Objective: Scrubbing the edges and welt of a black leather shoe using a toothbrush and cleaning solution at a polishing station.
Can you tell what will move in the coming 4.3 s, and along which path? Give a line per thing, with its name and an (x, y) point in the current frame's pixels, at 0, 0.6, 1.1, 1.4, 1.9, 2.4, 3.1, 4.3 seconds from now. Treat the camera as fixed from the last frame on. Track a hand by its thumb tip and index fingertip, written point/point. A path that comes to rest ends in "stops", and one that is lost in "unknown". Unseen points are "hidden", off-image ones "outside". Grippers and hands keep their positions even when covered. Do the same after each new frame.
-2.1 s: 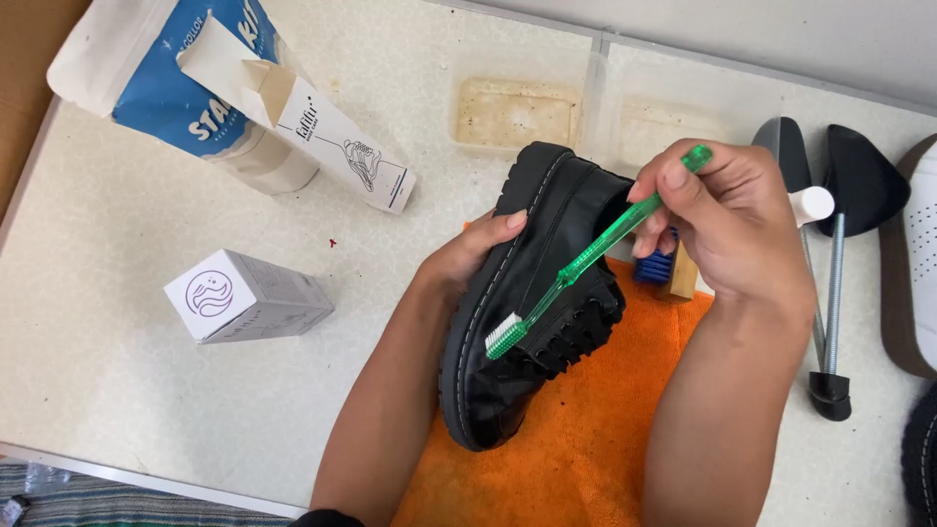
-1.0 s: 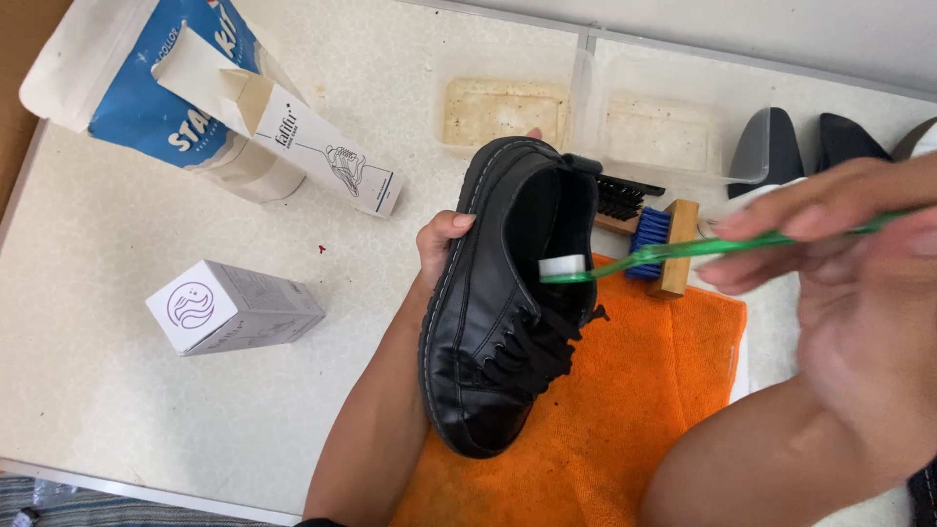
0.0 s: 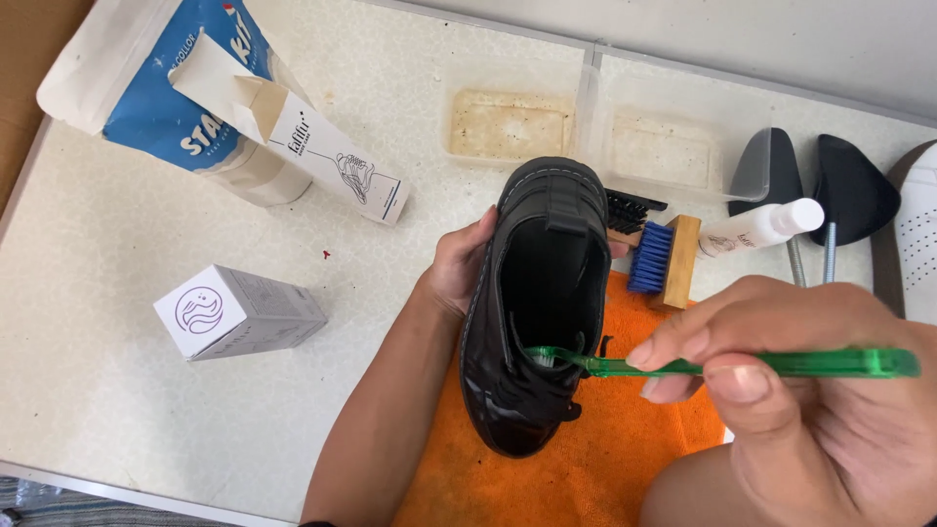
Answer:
green toothbrush: (703, 365) (674, 292) (696, 272) (700, 253) (673, 209) (673, 200) (663, 222) (654, 263)
left hand: (495, 214)/(542, 217) (522, 224)/(563, 231) (528, 230)/(566, 230) (532, 223)/(570, 233) (533, 221)/(572, 236) (531, 218)/(573, 233) (533, 217)/(573, 229) (530, 216)/(566, 235)
right hand: (735, 354)/(703, 338) (710, 303)/(677, 288) (734, 310)/(697, 276) (721, 268)/(708, 249) (686, 202)/(648, 218) (709, 183)/(662, 201) (611, 216)/(614, 212) (614, 262)/(590, 261)

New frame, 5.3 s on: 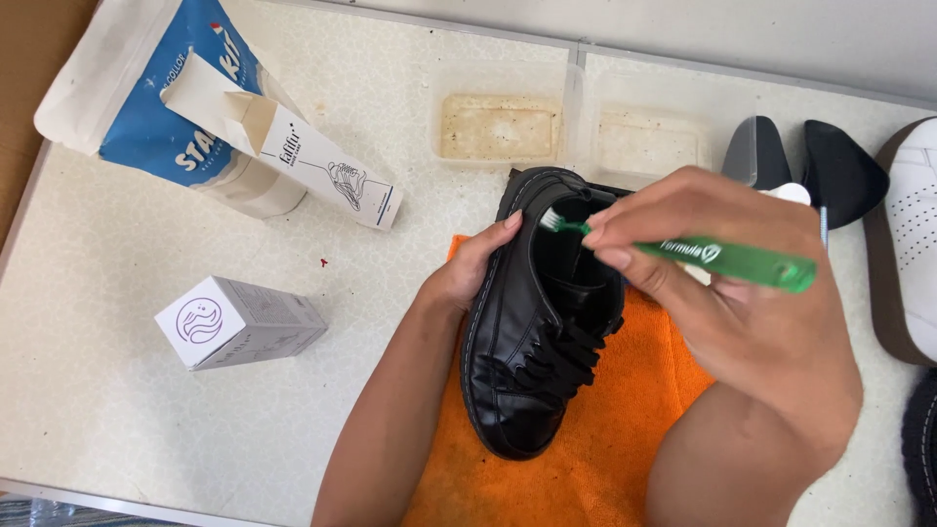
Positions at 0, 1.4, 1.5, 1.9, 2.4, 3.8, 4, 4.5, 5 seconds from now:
black leather shoe: (539, 316) (539, 315) (541, 316) (541, 318) (535, 332) (558, 365) stops
green toothbrush: (656, 246) (656, 203) (668, 193) (657, 192) (624, 195) (591, 220) (585, 228) (588, 241) (595, 224)
left hand: (518, 215)/(559, 228) (515, 214)/(555, 223) (511, 210)/(550, 210) (504, 201)/(540, 205) (508, 195)/(541, 186) (531, 203)/(582, 205) (529, 199)/(575, 238) (525, 200)/(578, 238) (524, 199)/(579, 228)
right hand: (604, 246)/(594, 244) (600, 201)/(598, 200) (609, 183)/(615, 184) (619, 177)/(619, 185) (575, 184)/(583, 182) (554, 220)/(556, 215) (542, 234)/(539, 230) (550, 245)/(542, 244) (559, 232)/(553, 225)

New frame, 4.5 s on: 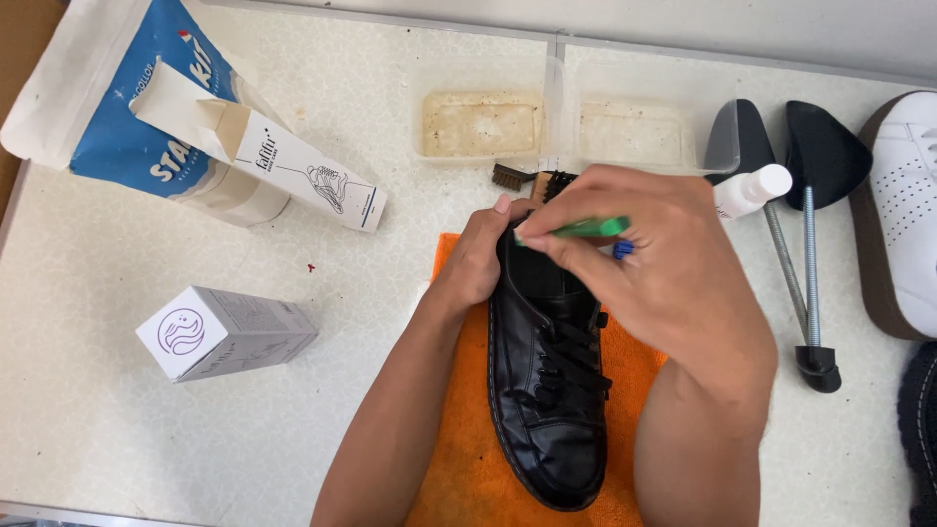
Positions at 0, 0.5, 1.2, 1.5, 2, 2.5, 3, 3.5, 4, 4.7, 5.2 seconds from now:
green toothbrush: (564, 231) (571, 213) (559, 215) (540, 218) (557, 229) (584, 205) (559, 215) (553, 233) (576, 250) (554, 207) (565, 205)
left hand: (505, 194)/(562, 230) (504, 193)/(563, 220) (506, 194)/(541, 243) (504, 194)/(509, 253) (501, 192)/(558, 229) (505, 192)/(560, 229) (498, 193)/(564, 222) (499, 191)/(556, 234) (501, 192)/(564, 214) (503, 191)/(562, 229) (501, 193)/(564, 214)
right hand: (527, 237)/(518, 236) (536, 223)/(529, 217) (523, 224)/(515, 220) (516, 222)/(498, 227) (534, 237)/(519, 242) (553, 207)/(556, 218) (540, 222)/(522, 218) (532, 243)/(523, 247) (543, 269)/(548, 271) (523, 218)/(522, 222) (535, 198)/(530, 195)

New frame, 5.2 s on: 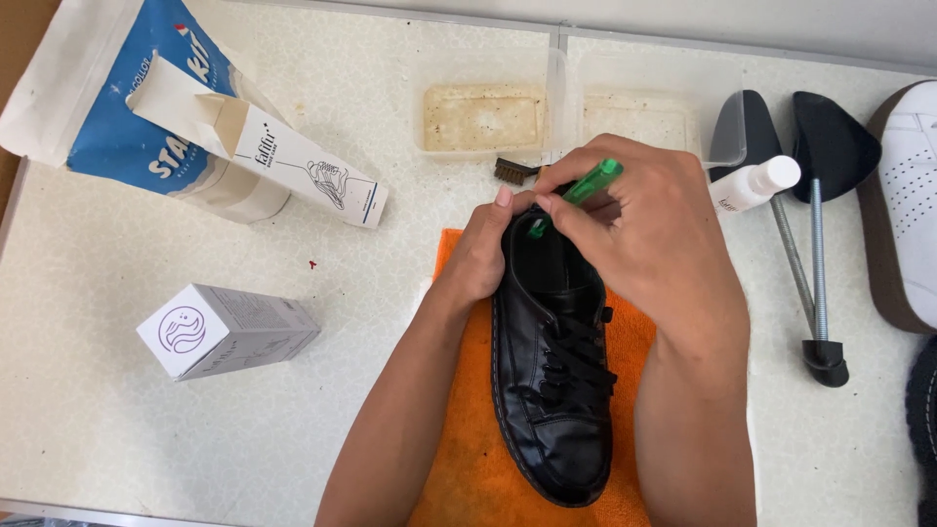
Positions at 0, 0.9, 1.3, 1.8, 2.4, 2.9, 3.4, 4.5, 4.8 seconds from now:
green toothbrush: (570, 198) (610, 212) (631, 204) (628, 193) (619, 191) (627, 191) (628, 174) (611, 194) (574, 202)
left hand: (504, 186)/(568, 207) (513, 185)/(573, 215) (510, 184)/(566, 223) (513, 184)/(565, 225) (517, 206)/(568, 208) stops
right hand: (539, 191)/(534, 188) (584, 196)/(574, 201) (615, 186)/(602, 187) (587, 174)/(589, 179) (582, 180)/(579, 180) (590, 182)/(595, 175) (604, 159)/(602, 158) (582, 170)/(571, 173) (556, 190)/(526, 193)

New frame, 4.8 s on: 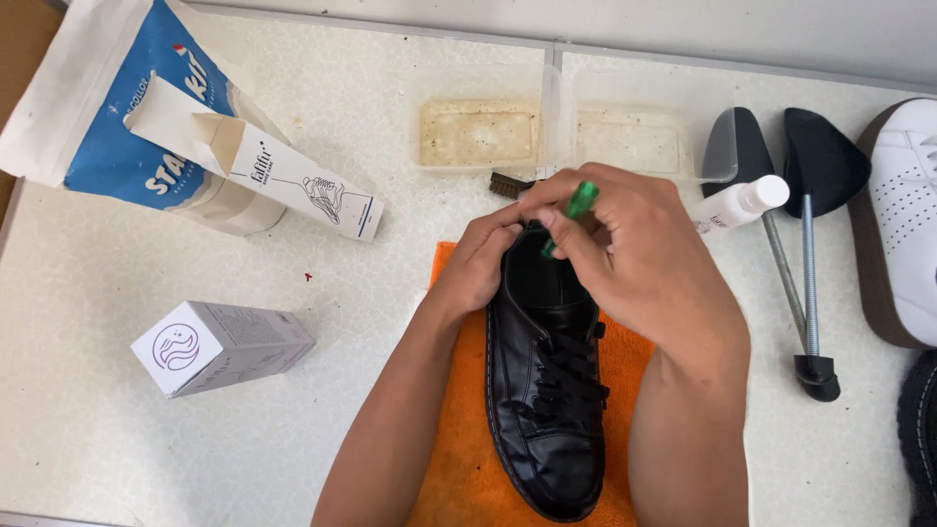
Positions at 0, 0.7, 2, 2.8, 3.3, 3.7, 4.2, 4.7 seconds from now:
green toothbrush: (565, 224) (585, 217) (558, 245) (572, 249) (574, 248) (564, 264) (582, 243) (567, 230)
right hand: (548, 212)/(518, 214) (558, 202)/(554, 186) (521, 230)/(556, 281) (561, 235)/(549, 274) (569, 234)/(556, 271) (559, 255)/(543, 287) (573, 215)/(580, 261) (557, 217)/(574, 260)

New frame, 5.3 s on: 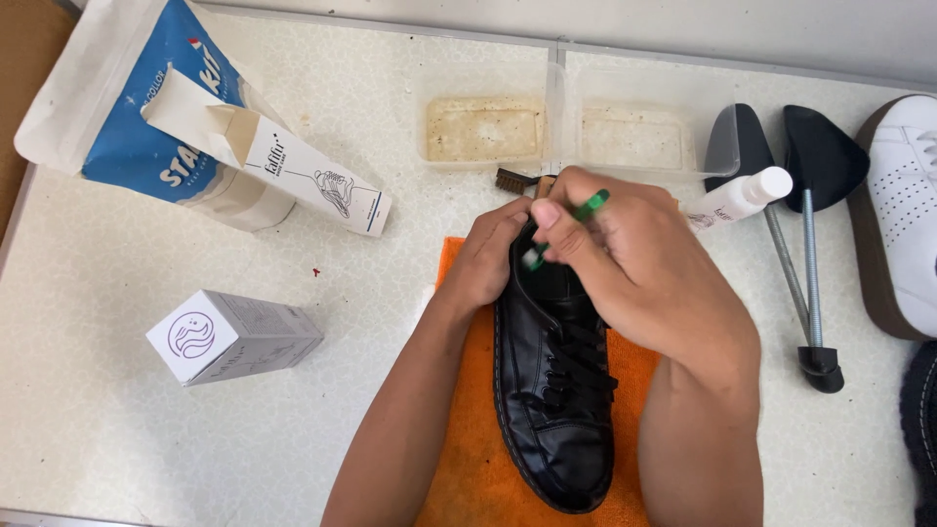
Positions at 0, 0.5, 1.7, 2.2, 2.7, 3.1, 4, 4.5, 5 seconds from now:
black leather shoe: (553, 363) (553, 361) (555, 362) (553, 364) (544, 370) stops
green toothbrush: (564, 228) (568, 221) (575, 221) (573, 215) (591, 216) (567, 228) (584, 222) (578, 216) (574, 219)
left hand: (523, 213)/(529, 241) (523, 213)/(536, 240) (528, 203)/(544, 246) (529, 241)/(563, 234) (520, 247)/(568, 241) (525, 225)/(572, 222) (530, 213)/(561, 218) (539, 218)/(551, 224) (493, 189)/(548, 205)
right hand: (539, 206)/(546, 250) (540, 205)/(557, 251) (548, 207)/(545, 232) (551, 197)/(541, 198) (557, 206)/(557, 192) (531, 234)/(524, 217) (562, 210)/(568, 233) (547, 201)/(555, 234) (546, 203)/(553, 238)

